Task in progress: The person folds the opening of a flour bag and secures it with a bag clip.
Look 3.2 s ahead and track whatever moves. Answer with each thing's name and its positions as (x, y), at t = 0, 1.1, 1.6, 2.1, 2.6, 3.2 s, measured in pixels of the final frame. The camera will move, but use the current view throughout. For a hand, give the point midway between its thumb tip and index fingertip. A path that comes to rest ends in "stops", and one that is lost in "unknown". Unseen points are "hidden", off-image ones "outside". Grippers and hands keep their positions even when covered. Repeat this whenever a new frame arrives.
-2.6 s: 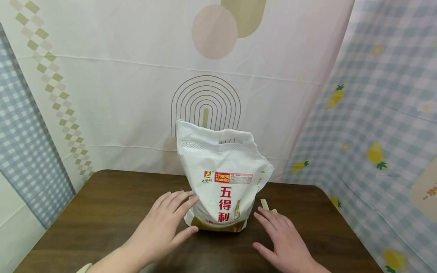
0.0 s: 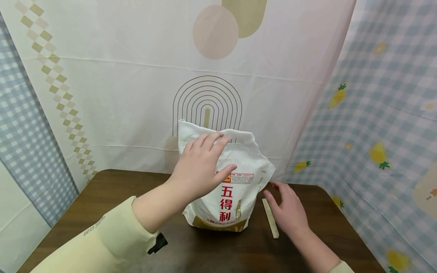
left hand: (234, 152) (238, 136) (236, 137) (234, 142) stops
right hand: (269, 187) (265, 179) (265, 177) (264, 174) (261, 175) (263, 182)

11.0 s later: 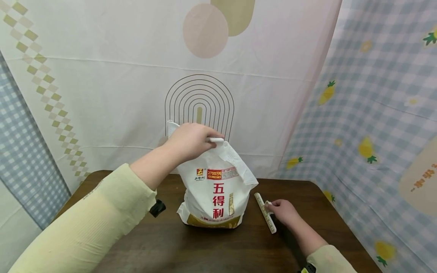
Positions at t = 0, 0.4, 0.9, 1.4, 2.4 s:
cream bag clip: (266, 212) (269, 203) (267, 189) (265, 180) (266, 166)
right hand: (269, 207) (272, 197) (271, 183) (273, 175) (275, 164)

